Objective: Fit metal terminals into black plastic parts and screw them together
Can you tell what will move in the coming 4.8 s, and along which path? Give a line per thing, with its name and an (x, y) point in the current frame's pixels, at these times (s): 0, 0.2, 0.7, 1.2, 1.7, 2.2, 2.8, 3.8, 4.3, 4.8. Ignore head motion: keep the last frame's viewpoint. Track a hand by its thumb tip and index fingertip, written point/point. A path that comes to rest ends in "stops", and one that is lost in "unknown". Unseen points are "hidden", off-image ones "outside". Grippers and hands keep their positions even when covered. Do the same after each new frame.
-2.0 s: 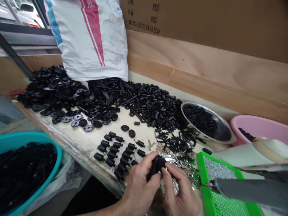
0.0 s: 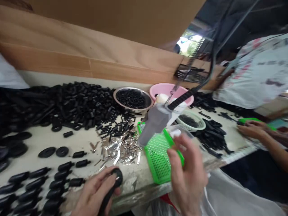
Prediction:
black plastic plug assembly with arm: hidden (131, 178) (144, 176) stops
gray electric screwdriver: (156, 122) (155, 118) (206, 145) (213, 151) (211, 152) (210, 152) (199, 148) (187, 142) (209, 148) (211, 150)
right hand: (162, 150)/(171, 135) (143, 128)/(147, 115) (178, 147)/(181, 141) (182, 151)/(183, 145) (182, 151)/(183, 146) (180, 151)/(182, 145) (180, 148)/(177, 139) (156, 149)/(156, 141) (182, 148)/(183, 141) (183, 150)/(183, 143)

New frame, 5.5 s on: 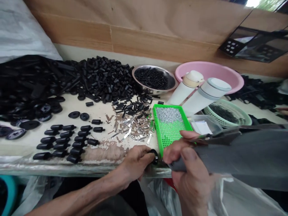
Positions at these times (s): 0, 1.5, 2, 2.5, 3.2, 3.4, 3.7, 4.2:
black plastic disc: hidden hidden outside (43, 152) (73, 158) (73, 157) (76, 156) (86, 156)
flat metal terminal: hidden hidden hidden hidden hidden hidden (110, 138) (96, 151)
left hand: (157, 152)/(156, 163) outside (5, 138)/outside (41, 157)/(52, 142) (70, 160)/(81, 148) (69, 158)/(80, 148) (72, 163)/(84, 147) (83, 164)/(94, 147)

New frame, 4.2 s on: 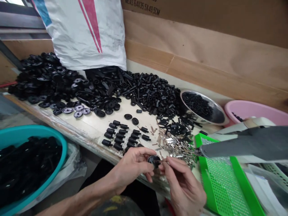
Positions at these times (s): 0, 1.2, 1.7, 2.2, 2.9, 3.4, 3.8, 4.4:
black plastic disc: (154, 160) (151, 162) (156, 163) (160, 164) (163, 166) (176, 159) (175, 157) (182, 155)
flat metal terminal: (163, 160) (156, 163) (159, 164) (161, 166) (167, 167) (170, 157) (170, 156) (174, 157)
black plastic cylinder with stem: (146, 137) (146, 137) (146, 137) (146, 137) (146, 137) (155, 143) (167, 149) (164, 157)
left hand: (156, 168)/(158, 155) (154, 168)/(158, 159) (159, 168)/(162, 160) (161, 163)/(165, 161) (164, 164)/(166, 167) (144, 142)/(149, 142) (172, 155)/(172, 147) (166, 163)/(168, 154)
right hand: (167, 166)/(166, 160) (160, 171)/(153, 165) (164, 168)/(161, 166) (165, 170)/(161, 166) (170, 170)/(167, 166) (182, 164)/(180, 160) (181, 161)/(180, 158) (189, 159)/(188, 154)

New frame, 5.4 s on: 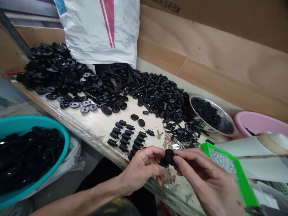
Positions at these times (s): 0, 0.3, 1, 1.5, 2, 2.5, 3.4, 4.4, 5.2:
black plastic disc: (170, 157) (169, 158) (174, 166) (175, 166) (176, 169) (175, 169) (171, 164) (174, 170) (171, 163)
flat metal terminal: hidden hidden (177, 164) (179, 164) (181, 168) (180, 169) (174, 162) (180, 170) (177, 163)
black plastic cylinder with stem: (164, 162) (164, 162) (163, 175) (164, 175) (168, 174) (167, 173) (163, 170) (166, 171) (166, 164)
left hand: (169, 171)/(168, 158) (167, 166)/(168, 159) (169, 169)/(174, 173) (171, 171)/(175, 171) (173, 173)/(172, 171) (175, 172)/(175, 172) (170, 166)/(170, 173) (168, 161)/(168, 166) (170, 172)/(170, 159)
right hand: (178, 158)/(175, 156) (177, 160)/(174, 156) (180, 167)/(178, 162) (181, 164)/(179, 162) (180, 173)/(179, 164) (179, 173)/(177, 163) (176, 167)/(171, 156) (177, 175)/(172, 161) (177, 168)/(173, 155)

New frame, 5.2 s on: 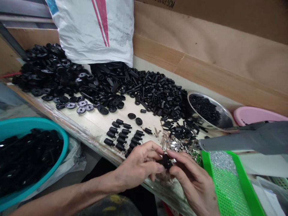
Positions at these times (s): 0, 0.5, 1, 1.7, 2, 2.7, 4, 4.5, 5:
black plastic disc: (166, 161) (163, 156) (163, 156) (166, 155) (165, 157) (166, 158) (164, 156) stops
flat metal terminal: (172, 161) hidden hidden (170, 155) (170, 156) (172, 157) (170, 155) (170, 152) (170, 153)
black plastic cylinder with stem: (161, 162) (157, 157) (158, 157) (161, 156) (159, 157) (160, 157) (159, 156) (159, 154) (158, 158)
left hand: (164, 169)/(165, 156) (165, 166)/(169, 164) (163, 165)/(166, 167) (164, 162)/(165, 162) (165, 164)/(165, 158) (164, 166)/(166, 163) (160, 155)/(164, 159) (162, 155)/(165, 156) (158, 151)/(161, 155)
right hand: (172, 166)/(168, 153) (167, 160)/(163, 151) (167, 159)/(163, 150) (171, 158)/(167, 148) (169, 161)/(165, 150) (171, 164)/(168, 150) (168, 161)/(166, 147) (167, 158)/(164, 146) (168, 161)/(165, 147)

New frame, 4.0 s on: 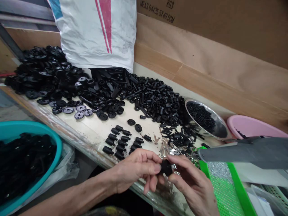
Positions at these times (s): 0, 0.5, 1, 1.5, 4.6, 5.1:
black plastic disc: (166, 167) (166, 166) (167, 166) (166, 162) hidden (177, 162)
black plastic cylinder with stem: (162, 168) (162, 165) (161, 169) (159, 163) hidden (173, 159)
black plastic arm with ring end: hidden hidden hidden hidden (157, 144) (166, 158)
left hand: (163, 167)/(167, 171) (165, 167)/(168, 168) (161, 163)/(163, 167) (162, 167)/(160, 162) (163, 151)/(163, 136) (171, 170)/(174, 155)
right hand: (170, 173)/(169, 158) (170, 169)/(166, 156) (171, 173)/(167, 158) (169, 167)/(166, 157) unknown

